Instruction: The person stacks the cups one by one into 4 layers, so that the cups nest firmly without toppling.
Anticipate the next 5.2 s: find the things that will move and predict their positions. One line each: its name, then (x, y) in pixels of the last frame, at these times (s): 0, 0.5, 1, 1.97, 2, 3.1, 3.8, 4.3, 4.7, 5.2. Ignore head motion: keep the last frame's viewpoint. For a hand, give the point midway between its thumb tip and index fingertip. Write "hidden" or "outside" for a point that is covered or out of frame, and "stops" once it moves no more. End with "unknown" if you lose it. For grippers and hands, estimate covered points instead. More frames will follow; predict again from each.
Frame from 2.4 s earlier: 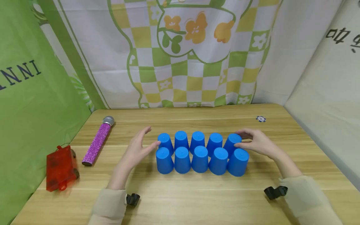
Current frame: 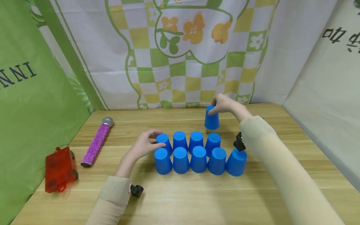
blue plastic cup: (212, 119) (204, 124) (203, 126) stops
blue plastic cup: (164, 142) (163, 143) (160, 142) (155, 133) (155, 132) (159, 119) (180, 123) (184, 126) (185, 128) (187, 128)
left hand: (167, 138) (166, 139) (163, 136) (157, 124) (157, 123) (164, 110) (184, 116) (188, 120) stops
right hand: (213, 112) (205, 117) (203, 119) (204, 121) (204, 121) (223, 119) (218, 136) (215, 138) stops

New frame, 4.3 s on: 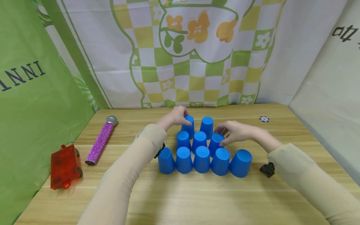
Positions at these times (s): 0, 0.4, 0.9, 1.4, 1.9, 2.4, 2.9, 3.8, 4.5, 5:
blue plastic cup: (217, 142) (217, 142) (217, 142) (218, 141) (225, 137) (231, 125) (226, 123) (221, 129) stops
left hand: (192, 120) (193, 122) (194, 122) (195, 122) (188, 117) (171, 115) (171, 128) (185, 136) (187, 137) (182, 133)
right hand: (219, 139) (218, 139) (218, 140) (220, 138) (228, 130) (234, 118) (227, 116) (222, 122) (223, 122) (224, 118)

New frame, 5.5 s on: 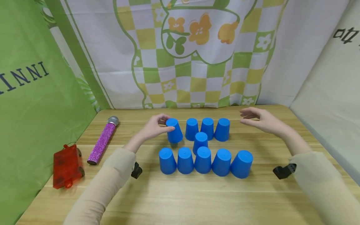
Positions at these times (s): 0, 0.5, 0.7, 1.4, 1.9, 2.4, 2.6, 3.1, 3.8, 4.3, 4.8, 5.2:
blue plastic cup: (174, 131) (169, 124) (171, 125) (178, 130) stops
blue plastic cup: (242, 164) (242, 164) (242, 164) (242, 164) (242, 164) (242, 164) (242, 165) (246, 161) (247, 119) (227, 109) (218, 111) (217, 113)
left hand: (176, 124) (172, 117) (175, 118) (181, 123) (181, 123) (180, 124) (180, 123) (168, 120) (153, 127) (162, 143) (169, 151) (170, 153)
right hand: (242, 116) (252, 135) (250, 144) (245, 151) (243, 155) (244, 158) (244, 158) (250, 151) (251, 110) (231, 101) (219, 104) (219, 105)

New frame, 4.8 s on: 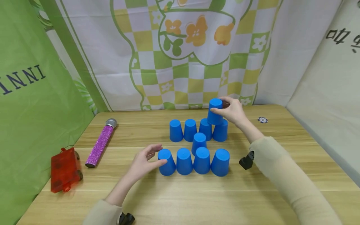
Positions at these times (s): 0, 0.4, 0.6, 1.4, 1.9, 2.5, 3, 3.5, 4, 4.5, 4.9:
blue plastic cup: (167, 162) (166, 162) (166, 162) (161, 157) (152, 140) (154, 116) (166, 107) (178, 111) (182, 114) stops
left hand: (167, 152) (169, 154) (169, 155) (162, 149) (153, 133) (154, 107) (167, 99) (180, 103) (185, 106) stops
right hand: (216, 105) (216, 106) (217, 106) (219, 107) (232, 112) (233, 135) (227, 149) (224, 154) stops

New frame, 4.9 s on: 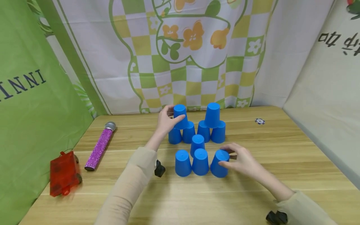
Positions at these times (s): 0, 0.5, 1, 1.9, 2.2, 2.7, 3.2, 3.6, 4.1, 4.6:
blue plastic cup: (220, 164) (235, 143) (235, 107) (199, 98) (197, 105) (196, 115) stops
blue plastic cup: (183, 163) (183, 163) (183, 163) (183, 163) (183, 163) (183, 163) (183, 163) (183, 163) (183, 163) (174, 153)
left hand: (182, 110) (176, 117) (173, 131) (184, 156) (185, 156) (187, 155) (186, 155) (186, 156) (186, 156) (177, 145)
right hand: (222, 155) (239, 134) (239, 97) (200, 89) (197, 97) (196, 106) (197, 108) (196, 105) (203, 94) (215, 115)

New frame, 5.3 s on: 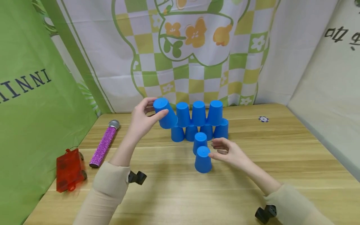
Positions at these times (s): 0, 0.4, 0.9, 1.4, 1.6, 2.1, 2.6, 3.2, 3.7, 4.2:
blue plastic cup: (165, 113) (171, 99) (176, 87) (187, 93) (187, 93) stops
blue plastic cup: (203, 160) (203, 160) (203, 160) (203, 160) (203, 160) (203, 160) (203, 160) (207, 160) (221, 149) (238, 120)
left hand: (166, 106) (173, 90) (178, 78) (189, 84) (189, 85) (191, 86) (192, 85) (187, 100) (191, 116) (199, 132)
right hand: (213, 146) (208, 151) (205, 152) stops

